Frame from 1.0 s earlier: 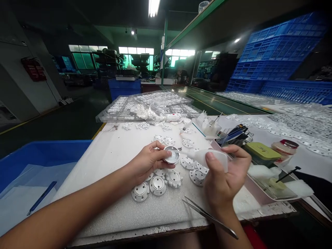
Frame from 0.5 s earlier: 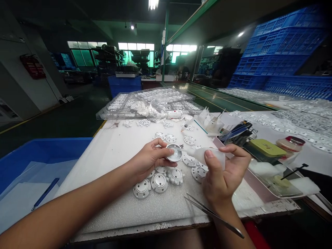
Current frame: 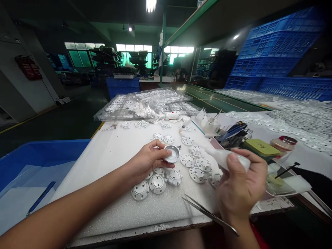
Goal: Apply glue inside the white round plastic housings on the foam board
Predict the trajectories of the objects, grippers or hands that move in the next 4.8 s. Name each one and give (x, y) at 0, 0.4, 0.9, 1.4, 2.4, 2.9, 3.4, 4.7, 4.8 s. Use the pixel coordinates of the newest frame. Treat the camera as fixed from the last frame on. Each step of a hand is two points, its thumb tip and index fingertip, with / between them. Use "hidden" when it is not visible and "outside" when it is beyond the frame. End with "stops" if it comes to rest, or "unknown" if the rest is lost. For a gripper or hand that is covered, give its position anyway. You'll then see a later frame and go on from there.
white round plastic housing: (172, 154) (172, 155) (172, 155) (171, 155) (172, 155) (171, 156) (175, 160) (186, 160) (186, 158)
translucent glue squeeze bottle: (228, 160) (223, 164) stops
thin black applicator stick: (287, 169) (287, 169) (287, 169) (299, 160) (281, 165) (282, 172) (283, 176) stops
left hand: (172, 151)/(163, 148) (173, 152)/(164, 150) (173, 152)/(164, 149) (173, 153)/(164, 149) (173, 153)/(164, 150) (173, 153)/(164, 150) (177, 157)/(166, 152) unknown
right hand: (230, 154)/(236, 151) (218, 164)/(234, 166) (277, 169)/(287, 171) (304, 159)/(310, 162) (273, 163)/(278, 163) unknown

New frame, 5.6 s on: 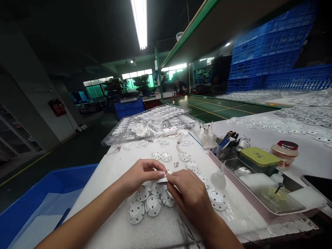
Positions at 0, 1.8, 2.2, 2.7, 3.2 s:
white round plastic housing: (164, 177) (152, 170) (153, 171) (156, 175) (156, 176)
translucent glue squeeze bottle: (218, 179) (217, 169) (192, 160) (181, 171) (182, 173)
left hand: (165, 175)/(164, 173) (152, 168)/(148, 165) (152, 168)/(148, 167) (155, 172)/(151, 169) (156, 172)/(151, 170)
right hand: (170, 181)/(166, 179) (208, 169)/(224, 165) (185, 158)/(192, 149) (176, 167)/(185, 161) (177, 167)/(186, 163)

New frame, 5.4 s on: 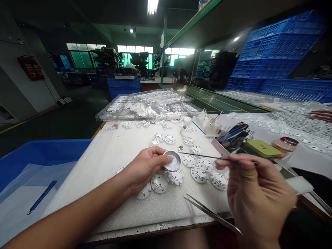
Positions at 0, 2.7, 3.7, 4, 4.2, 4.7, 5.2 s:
white round plastic housing: (172, 161) (164, 150) (133, 133) (129, 138) (130, 139) (128, 142) (128, 142)
left hand: (174, 158)/(167, 155) (164, 153)/(161, 151) (143, 138)/(139, 130) (135, 143)/(132, 136) (134, 144)/(131, 136) (132, 134)/(127, 131) (131, 122)/(130, 121)
right hand: (239, 161)/(233, 156) (200, 158)/(202, 144) (169, 132)/(169, 131) (170, 147)/(162, 147) (166, 155)/(156, 150) (165, 156)/(159, 149) (166, 158)/(156, 153)

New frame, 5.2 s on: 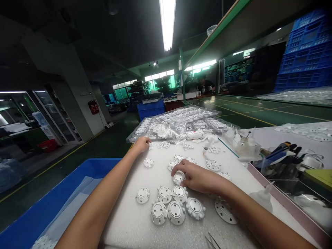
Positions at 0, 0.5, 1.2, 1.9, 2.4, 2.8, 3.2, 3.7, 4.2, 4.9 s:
white round plastic housing: (179, 177) (180, 162) (179, 157) (175, 161) (176, 158) (176, 157) (171, 158) (169, 155) (166, 154) (175, 162)
translucent glue squeeze bottle: (263, 199) (263, 199) (263, 199) (263, 199) (263, 199) (263, 199) (262, 198) (262, 196) (198, 137) (207, 144)
left hand: (152, 144)/(151, 144) (155, 142)/(154, 142) (160, 141)/(160, 141) (171, 160)/(173, 159) (173, 156)/(175, 153) (172, 160)/(176, 156) (168, 156)/(167, 155) (168, 153)/(167, 150) (166, 151)/(164, 151) (175, 159)/(174, 159)
right hand: (183, 184)/(174, 177) (180, 168)/(174, 159) (182, 161)/(174, 153) (180, 161)/(172, 157) (178, 159)/(174, 156) (174, 156)/(174, 159) unknown

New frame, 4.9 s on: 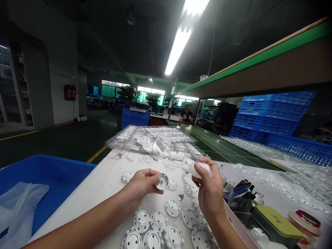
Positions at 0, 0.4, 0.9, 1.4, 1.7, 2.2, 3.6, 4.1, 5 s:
white round plastic housing: (162, 181) (161, 182) (163, 187) (163, 187) (164, 188) (163, 188) (163, 185) (163, 184) (163, 189)
translucent glue squeeze bottle: (199, 170) (198, 172) (195, 172) (195, 173) (195, 172) (195, 172) (189, 180) (193, 178) (224, 222)
left hand: (163, 178)/(161, 177) (164, 178)/(162, 179) (166, 181)/(164, 183) (165, 182)/(164, 183) (165, 182)/(163, 184) stops
right hand: (197, 162)/(200, 162) (195, 165)/(199, 163) (193, 164)/(194, 164) (192, 164)/(192, 164) (193, 165)/(192, 165) (192, 164)/(192, 165) (186, 175)/(191, 173) (191, 171)/(194, 168) (223, 224)/(232, 214)

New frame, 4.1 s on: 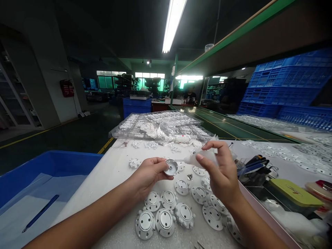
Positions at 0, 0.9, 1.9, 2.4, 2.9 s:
white round plastic housing: (171, 167) (171, 172) (180, 184) stops
translucent glue squeeze bottle: (204, 159) (240, 199) (228, 194) stops
thin black applicator stick: hidden outside hidden hidden (255, 197)
left hand: (173, 165)/(170, 165) (173, 168)/(171, 167) (181, 180)/(179, 179) (180, 181)/(179, 179) (180, 184)/(179, 183)
right hand: (201, 152)/(204, 148) (237, 200)/(247, 189) unknown

